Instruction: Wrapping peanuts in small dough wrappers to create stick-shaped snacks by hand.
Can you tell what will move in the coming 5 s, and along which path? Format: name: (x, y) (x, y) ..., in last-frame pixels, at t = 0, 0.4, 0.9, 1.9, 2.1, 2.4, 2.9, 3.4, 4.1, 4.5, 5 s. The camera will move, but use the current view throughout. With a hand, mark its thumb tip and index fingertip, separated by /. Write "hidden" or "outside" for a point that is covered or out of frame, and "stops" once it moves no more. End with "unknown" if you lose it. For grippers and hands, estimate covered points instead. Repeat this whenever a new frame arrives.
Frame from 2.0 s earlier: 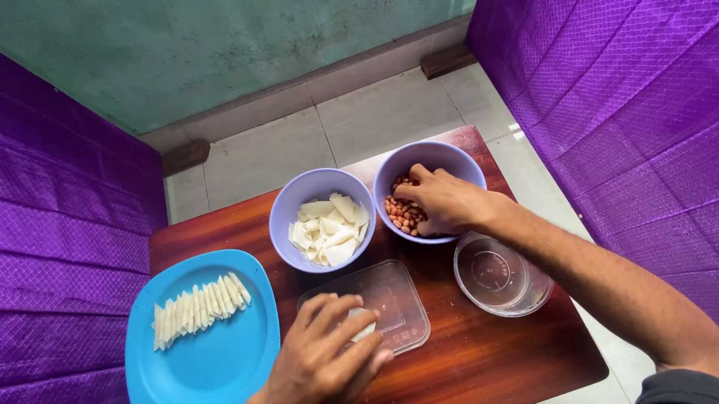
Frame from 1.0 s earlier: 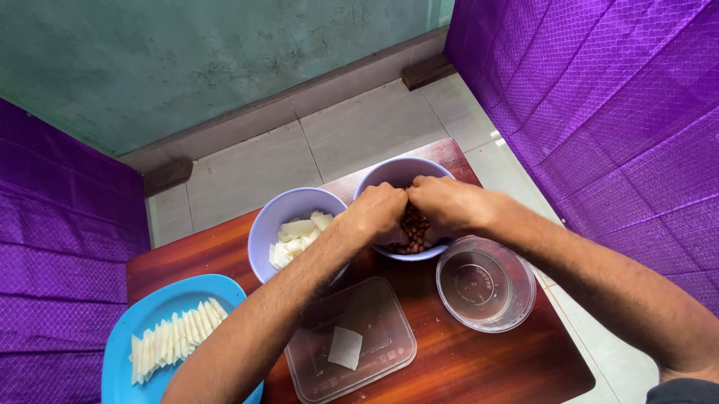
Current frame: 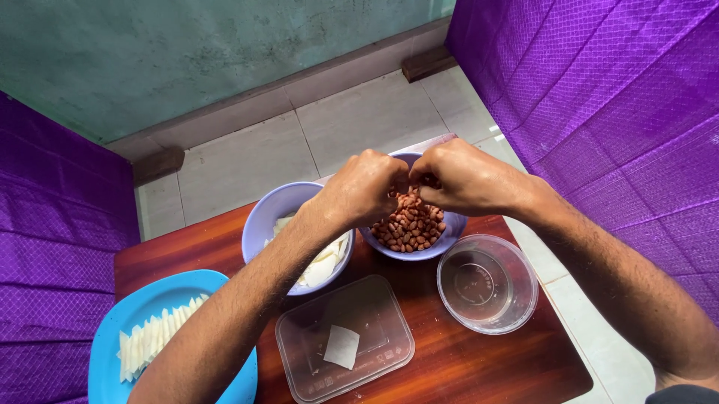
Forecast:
left hand: (388, 200)/(402, 192) (385, 201)/(403, 196) (391, 192)/(403, 191) (400, 210)/(401, 200) (418, 238)/(401, 207) (408, 233)/(397, 210) (394, 207)/(407, 193) (393, 200)/(401, 192) (399, 192)/(392, 198) (401, 205)/(399, 182) (406, 188)/(409, 188)
right hand: (423, 191)/(415, 191) (433, 174)/(414, 181) (427, 186)/(413, 189) (437, 200)/(421, 191) (432, 226)/(416, 195) (422, 228)/(414, 202) (429, 200)/(424, 193) (433, 183)/(421, 181) (437, 184)/(424, 184) (426, 185)/(411, 183) (419, 198)/(411, 200)

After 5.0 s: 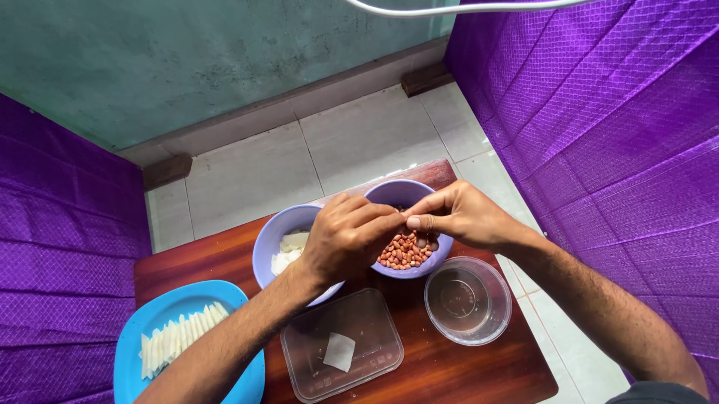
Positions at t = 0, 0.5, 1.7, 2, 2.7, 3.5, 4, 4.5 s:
white dough wrapper: (339, 351) (339, 351) (345, 342) (345, 342) (346, 342) (344, 333) stops
pinch of peanuts: (403, 215) (373, 300) hidden hidden hidden hidden hidden hidden
left hand: (397, 220)/(400, 220) (375, 306)/(380, 302) (341, 377)/(341, 362) (344, 380)/(342, 363) (343, 378)/(340, 362) (340, 362)/(336, 351) (338, 357)/(336, 350) (336, 355)/(336, 353)
right hand: (409, 225)/(401, 226) (381, 316)/(370, 303) (355, 364)/(348, 357) (356, 362)/(349, 359) (355, 361)/(349, 358) (352, 356)/(346, 353) (350, 349)/(344, 347) (348, 351)/(342, 349)

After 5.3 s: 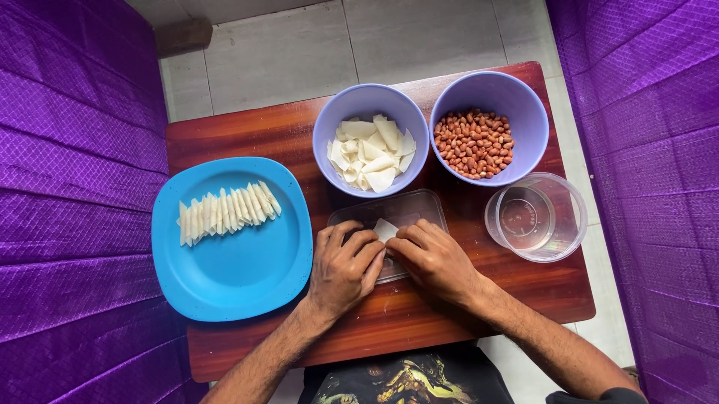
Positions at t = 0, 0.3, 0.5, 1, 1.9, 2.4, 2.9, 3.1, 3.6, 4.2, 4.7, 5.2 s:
left hand: (384, 248)/(383, 248) (383, 247)/(383, 247) (383, 248)/(383, 248) (383, 246)/(383, 246) (383, 246)/(381, 246) (382, 245)/(381, 244) (385, 244)/(383, 241) (384, 244)/(383, 241) (384, 242)/(383, 241) (384, 239)/(383, 236) stops
right hand: (395, 246)/(390, 246) (396, 247)/(389, 244) (394, 245)/(390, 243) (394, 247)/(390, 246) (394, 247)/(387, 242) (396, 245)/(389, 239) (391, 245)/(394, 242) (391, 245)/(393, 239) (397, 238)/(391, 236) (395, 237)/(392, 235) (397, 234)/(391, 231) (395, 237)/(387, 231)

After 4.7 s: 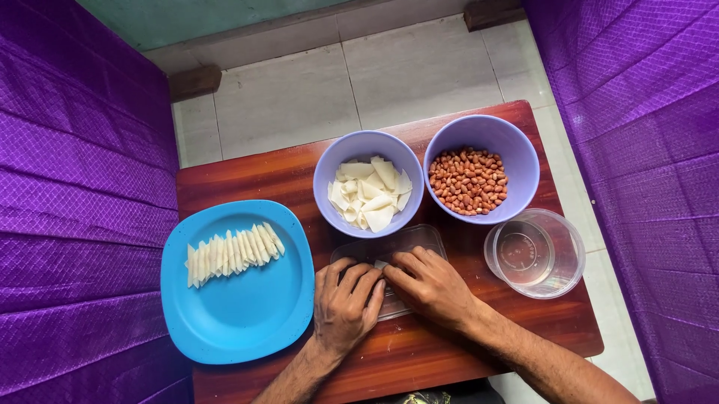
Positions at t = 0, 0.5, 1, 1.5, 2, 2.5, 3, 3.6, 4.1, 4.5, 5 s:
white dough wrapper: (381, 266) (380, 268) (380, 268) (380, 269) (379, 272) (383, 279) (395, 286) (397, 303) (398, 315) (380, 325) (374, 324)
left hand: (380, 277)/(378, 271) (379, 276)/(377, 272) (378, 274)/(376, 273) (378, 276)/(372, 274) (378, 277)/(373, 277) (383, 288)/(381, 275) (407, 319)/(407, 293) (404, 305)/(406, 302) (406, 318)/(405, 316) (385, 326)/(388, 326) (379, 325)/(383, 326)
right hand: (394, 272)/(388, 269) (393, 275)/(385, 269) (395, 272)/(386, 270) (398, 273)/(383, 267) (392, 276)/(385, 269) (386, 280)/(391, 276) (407, 294)/(411, 284) (410, 314)/(419, 293) (423, 317)/(432, 294) (476, 294)/(526, 251) (474, 297)/(507, 254)

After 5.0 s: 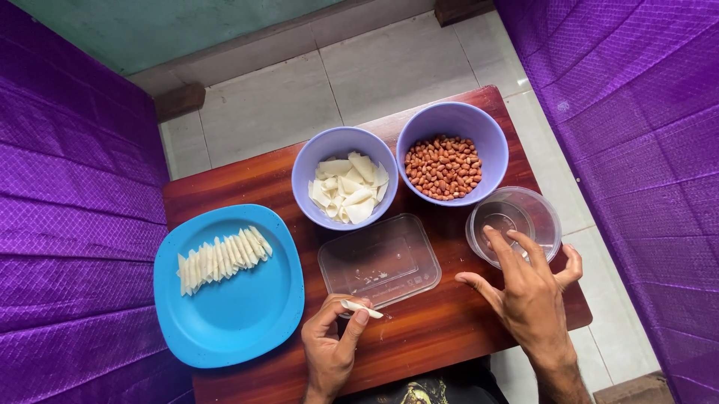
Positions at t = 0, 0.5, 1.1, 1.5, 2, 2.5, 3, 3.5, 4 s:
white dough wrapper: (362, 309) (354, 303) (364, 299) (367, 304) (368, 307) (357, 329) (358, 312) (356, 277) (360, 277)
left hand: (366, 310)/(371, 310) (357, 305)/(365, 306) (371, 302)/(373, 298) (379, 309)/(379, 306) (378, 312)/(378, 308) (371, 325)/(360, 333) (372, 315)/(363, 314) (363, 282)/(356, 269) (374, 278)/(362, 267)
right hand: (459, 276)/(485, 231) (476, 263)/(483, 245) (421, 292)/(414, 280) (396, 305)/(378, 303) (395, 296)/(391, 286) (416, 267)/(409, 258) (391, 277)/(378, 269) (368, 260)/(365, 274) (372, 273)/(373, 269)

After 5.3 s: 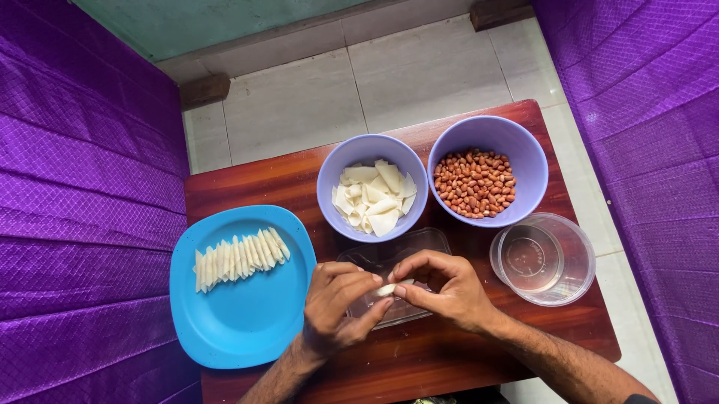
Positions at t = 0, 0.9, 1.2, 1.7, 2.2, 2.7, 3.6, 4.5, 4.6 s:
white dough wrapper: (392, 288) (388, 297) (392, 302) (397, 302) (396, 300) stops
left hand: (390, 293)/(377, 281) (387, 300)/(376, 264) (389, 303)/(382, 261) (387, 303)/(387, 269) (388, 299)/(384, 269) stops
right hand: (396, 291)/(396, 279) (391, 302)/(394, 283) (394, 311)/(409, 308) (395, 311)/(408, 308) (397, 314)/(402, 310) (396, 312)/(405, 309) (393, 304)/(404, 301) stops

